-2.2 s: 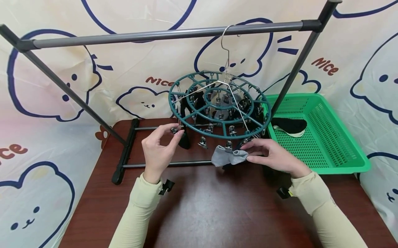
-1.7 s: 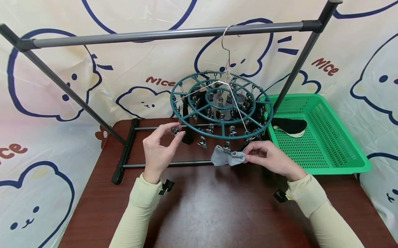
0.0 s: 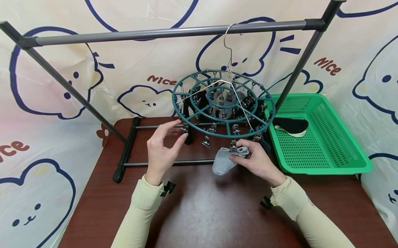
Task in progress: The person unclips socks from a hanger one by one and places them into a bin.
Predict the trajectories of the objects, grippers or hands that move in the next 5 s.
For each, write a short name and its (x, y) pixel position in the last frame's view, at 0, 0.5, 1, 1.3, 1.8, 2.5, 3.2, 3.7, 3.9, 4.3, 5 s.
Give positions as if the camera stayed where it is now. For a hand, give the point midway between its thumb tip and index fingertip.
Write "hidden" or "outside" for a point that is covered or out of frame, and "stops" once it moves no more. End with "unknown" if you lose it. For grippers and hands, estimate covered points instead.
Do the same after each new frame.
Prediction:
light gray sock: (226, 160) (226, 160) (227, 158) (227, 161) (228, 163) (227, 163) (227, 164) (227, 164) (227, 164) (233, 168) (257, 163)
left hand: (180, 129) (208, 150) (226, 149) (229, 144) stops
right hand: (227, 155) (227, 154) (227, 155) (227, 155) (227, 155) (226, 155) (226, 156) (226, 156) (226, 156) (230, 162) (257, 157)

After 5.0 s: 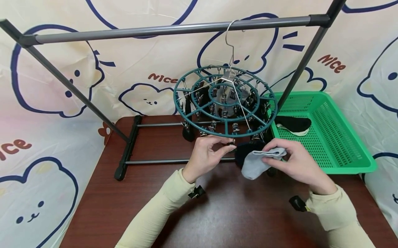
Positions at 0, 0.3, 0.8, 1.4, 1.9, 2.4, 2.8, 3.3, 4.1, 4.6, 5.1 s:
light gray sock: (258, 163) (281, 143) (313, 110) (323, 95) (325, 99) (322, 106) (313, 111) (298, 112) (290, 119) (289, 120) (287, 121)
right hand: (259, 156) (286, 138) (316, 106) (326, 91) (328, 95) (325, 101) (312, 107) (291, 112) (282, 113) unknown

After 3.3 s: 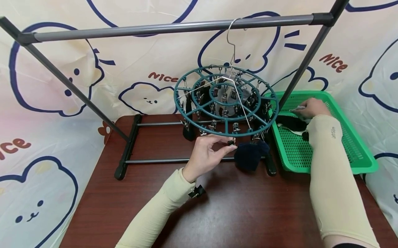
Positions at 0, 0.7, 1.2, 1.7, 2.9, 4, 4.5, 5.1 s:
light gray sock: (299, 112) (291, 119) (290, 120) (288, 121) (294, 120) stops
navy blue sock: (250, 156) (250, 156) (250, 156) (250, 156) (250, 156) (250, 156) (250, 156) (237, 158)
left hand: (231, 144) (231, 144) (230, 143) (230, 144) (228, 144) (224, 142) (216, 140) (207, 136)
right hand: (292, 112) (283, 113) unknown

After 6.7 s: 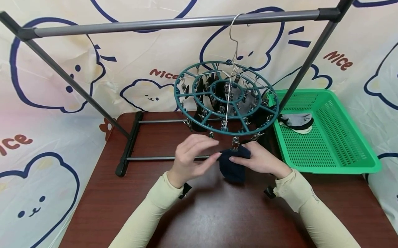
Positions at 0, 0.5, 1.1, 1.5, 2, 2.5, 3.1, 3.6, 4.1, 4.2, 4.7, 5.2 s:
navy blue sock: (233, 164) (233, 165) (233, 167) (232, 167) (232, 167) (232, 166) (233, 169) (234, 171) (236, 171) (237, 171) (249, 165) (269, 152)
left hand: (214, 147) (230, 140) (234, 144) (234, 145) (233, 145) (233, 146) (232, 145) (232, 145) (231, 144) (231, 144) (229, 143) (227, 143)
right hand: (224, 154) (224, 155) (223, 158) (224, 159) (225, 160) (224, 160) (226, 165) (225, 167) (226, 165) (228, 166) (242, 160) (263, 146)

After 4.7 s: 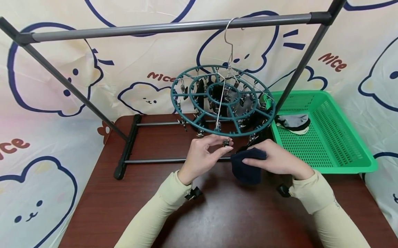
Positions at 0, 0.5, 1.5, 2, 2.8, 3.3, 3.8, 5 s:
navy blue sock: (247, 166) (264, 152) (311, 119) (329, 113) (328, 113) (324, 112) (308, 108) (282, 117)
right hand: (240, 161) (260, 147) (314, 113) (335, 109) (338, 109) (334, 106) (310, 104) (282, 109)

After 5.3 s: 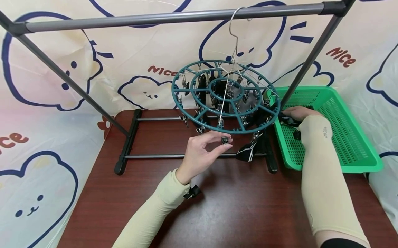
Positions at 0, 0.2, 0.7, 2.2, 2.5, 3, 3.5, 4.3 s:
navy blue sock: (289, 118) (288, 118) (298, 115) stops
black sock with white stripes: (248, 151) (248, 151) (248, 151) (248, 151) (248, 151) (228, 161) (229, 164) (226, 164)
left hand: (226, 142) (226, 142) (224, 142) (201, 132) (197, 131) (196, 128) (198, 130) (205, 138)

